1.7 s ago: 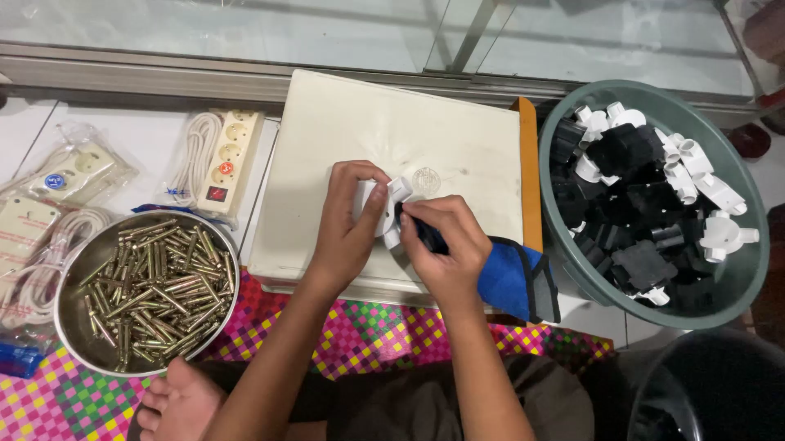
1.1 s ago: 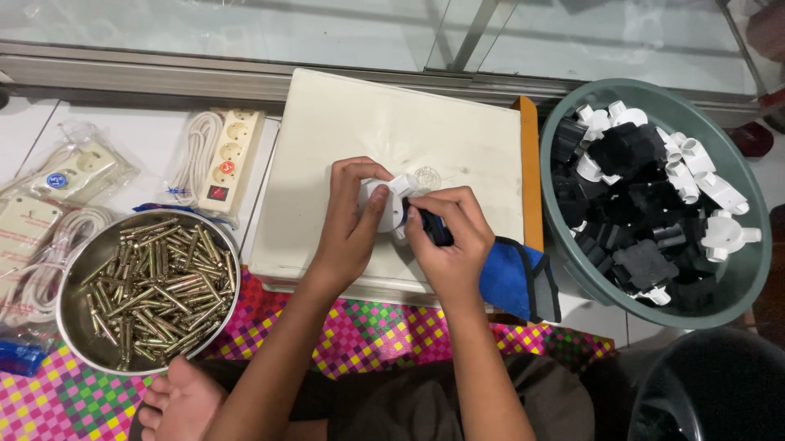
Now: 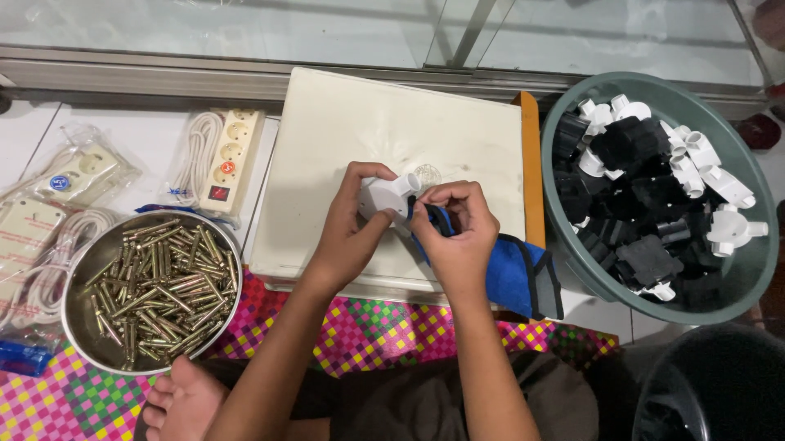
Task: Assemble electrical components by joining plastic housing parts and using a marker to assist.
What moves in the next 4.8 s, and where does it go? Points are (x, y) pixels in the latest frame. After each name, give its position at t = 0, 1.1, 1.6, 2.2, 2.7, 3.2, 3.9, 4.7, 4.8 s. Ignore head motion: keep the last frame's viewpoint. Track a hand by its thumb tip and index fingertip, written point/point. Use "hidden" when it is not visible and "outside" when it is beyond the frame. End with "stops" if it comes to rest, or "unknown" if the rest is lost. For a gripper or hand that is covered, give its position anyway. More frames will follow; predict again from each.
white round plastic junction box: (388, 198) (372, 190) (370, 189) (369, 187) (369, 188) (382, 192) (386, 176) (386, 194) (393, 195)
left hand: (389, 210)/(391, 176) (376, 177)/(365, 138) (381, 179)/(367, 140) (369, 178)/(366, 146) (376, 182)/(369, 149) (387, 186)/(371, 141) (378, 179)/(368, 154) (369, 173)/(390, 185) (377, 178)/(393, 192)
right hand: (416, 202)/(434, 202) (392, 207)/(400, 211) (393, 209)/(393, 218) (390, 209)/(389, 222) (393, 208)/(388, 224) (411, 193)/(407, 193) (418, 195)/(412, 195) (425, 195)/(424, 190) (434, 191)/(433, 187)

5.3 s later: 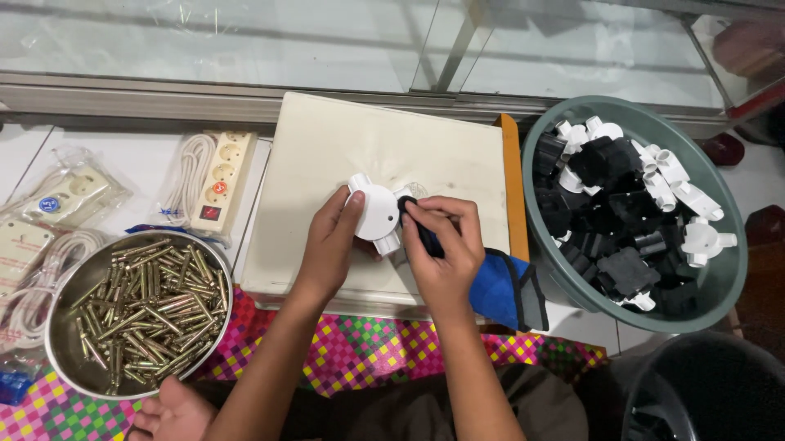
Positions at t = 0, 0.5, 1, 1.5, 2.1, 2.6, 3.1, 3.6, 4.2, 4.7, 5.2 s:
blue cloth with black trim: (493, 282) (501, 282) (501, 282) (502, 282) stops
left hand: (358, 193)/(378, 201) (365, 199)/(380, 206) (368, 201)/(383, 218) (363, 195)/(378, 212) (368, 203)/(385, 215) (365, 198)/(384, 208) (367, 199)/(390, 206) (359, 197)/(382, 209) (365, 198)/(383, 211) (356, 201)/(378, 206) (363, 197)/(388, 188)
right hand: (408, 210)/(409, 205) (417, 215)/(418, 213) (418, 214)/(416, 210) (413, 215)/(412, 212) (432, 208)/(432, 209) (418, 216)/(419, 219) (420, 213)/(423, 211) (421, 217)/(423, 216) (420, 217)/(423, 216) (414, 223)/(414, 218) (413, 219)/(416, 210)

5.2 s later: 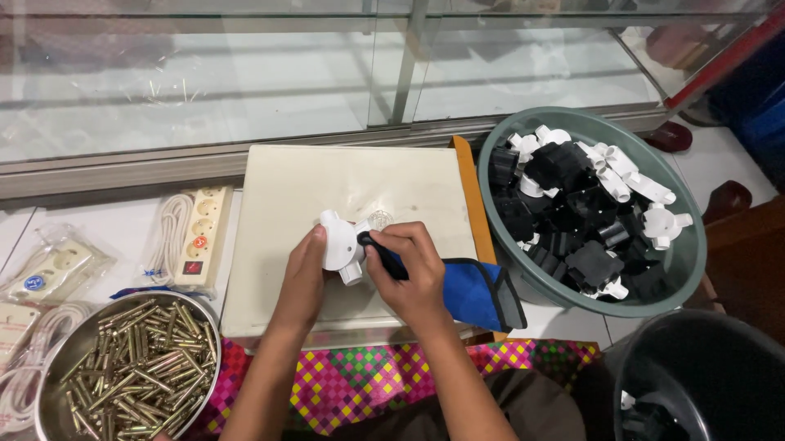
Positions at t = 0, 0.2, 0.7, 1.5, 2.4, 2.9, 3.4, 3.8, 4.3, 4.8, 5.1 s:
white round plastic junction box: (342, 245) (343, 246) (346, 245) (346, 246) (354, 237) (354, 238) (361, 238) (362, 241) (365, 239) (360, 253) (362, 266)
blue cloth with black trim: (464, 288) (466, 287) (465, 290) (464, 288) (463, 289) (463, 288) (461, 287) (459, 287) (464, 290) (474, 298) (476, 302)
left hand: (324, 230)/(350, 218) (322, 230)/(347, 218) (324, 231)/(348, 242) (326, 227)/(356, 228) (371, 253)/(356, 228) (364, 246)/(345, 219) (354, 242)/(360, 215) (370, 255)/(365, 234) (374, 254)/(365, 243) (365, 263)/(358, 260) (364, 274)/(355, 272)
right hand: (369, 243)/(371, 234) (378, 238)/(379, 229) (375, 241)/(377, 231) (369, 242)/(372, 235) (372, 237)/(378, 228) (376, 235)/(380, 228) (384, 231)/(389, 224) (385, 227)/(391, 222) (399, 224)/(402, 215) (396, 238)/(399, 225) (390, 249)/(389, 232)

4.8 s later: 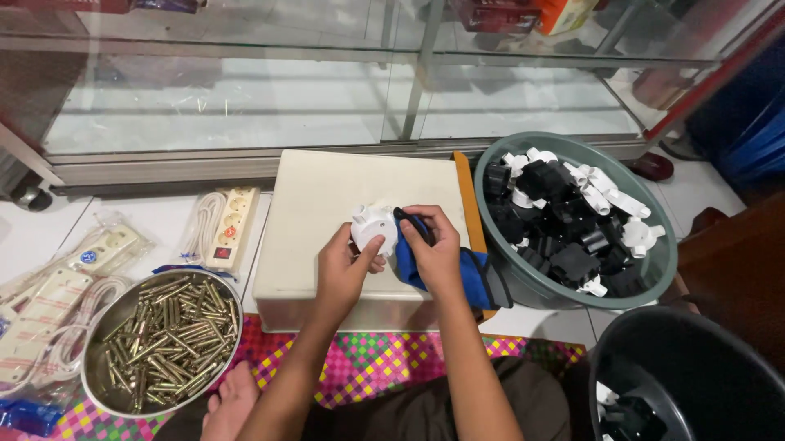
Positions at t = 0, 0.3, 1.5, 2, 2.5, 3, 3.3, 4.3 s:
white round plastic junction box: (374, 232) (375, 242) (361, 233) (364, 231) (370, 230) (365, 235) (360, 233) (358, 231)
left hand: (378, 238)/(372, 239) (377, 247)/(368, 249) (353, 240)/(351, 217) (361, 238)/(357, 214) (389, 266)/(344, 212) (364, 238)/(352, 218) (351, 229)/(360, 223) (351, 225)/(363, 223)
right hand: (404, 220)/(407, 210) (399, 228)/(399, 215) (387, 228)/(385, 212) (389, 226)/(388, 211) (394, 218)/(393, 206) (386, 225)/(386, 212) stops

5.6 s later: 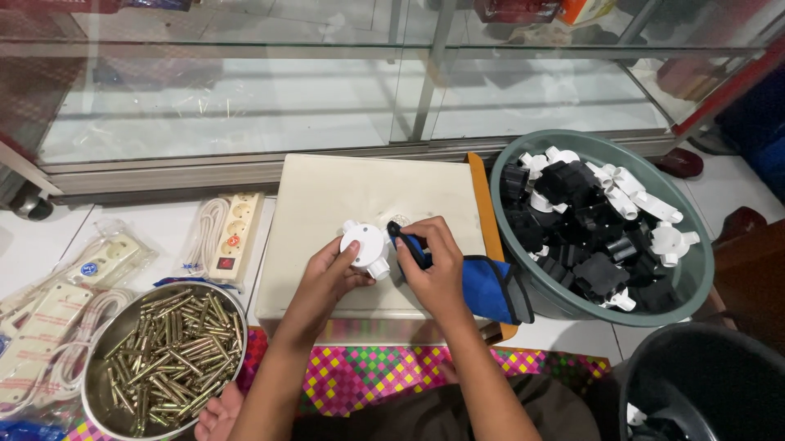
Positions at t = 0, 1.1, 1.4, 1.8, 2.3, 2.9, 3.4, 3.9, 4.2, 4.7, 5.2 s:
left hand: (355, 242)/(369, 236) (356, 241)/(370, 236) (356, 242)/(368, 235) (355, 241)/(369, 237) (354, 242)/(358, 227) (355, 246)/(349, 220) (384, 277)/(337, 217) (375, 260)/(349, 218) (387, 275)/(357, 219) (377, 257)/(379, 251) (376, 250)/(373, 271)
right hand: (398, 237)/(401, 231) (394, 241)/(395, 237) (392, 243)/(393, 237) (398, 238)/(402, 235) (390, 249)/(399, 248) (398, 240)/(399, 235) (387, 251)/(395, 229) (394, 248)/(393, 227) (398, 244)/(398, 225) (403, 239)/(397, 226) (402, 239)/(398, 227)

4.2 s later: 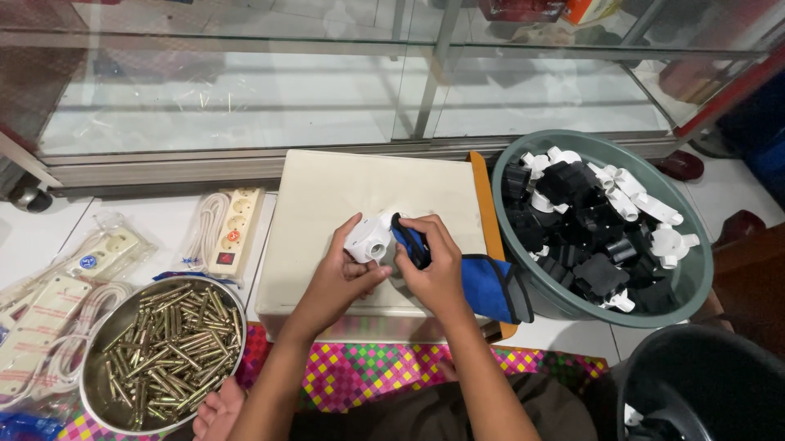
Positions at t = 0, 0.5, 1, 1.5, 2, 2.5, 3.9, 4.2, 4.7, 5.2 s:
left hand: (387, 272)/(358, 215) (378, 254)/(380, 247) (377, 247)/(373, 267) (363, 242)/(371, 240) (346, 250)/(341, 224) (347, 240)/(346, 207) (373, 261)/(372, 222) (372, 259)/(373, 229) (376, 258)/(370, 230) (378, 254)/(366, 228)
right hand: (399, 241)/(399, 222) (404, 236)/(399, 223) (403, 236)/(400, 224) (400, 237)/(400, 224) (391, 245)/(389, 241) (393, 242)/(395, 236) (401, 236)/(405, 229) (394, 238)/(398, 232) (400, 232)/(401, 224) (408, 230)/(405, 221)

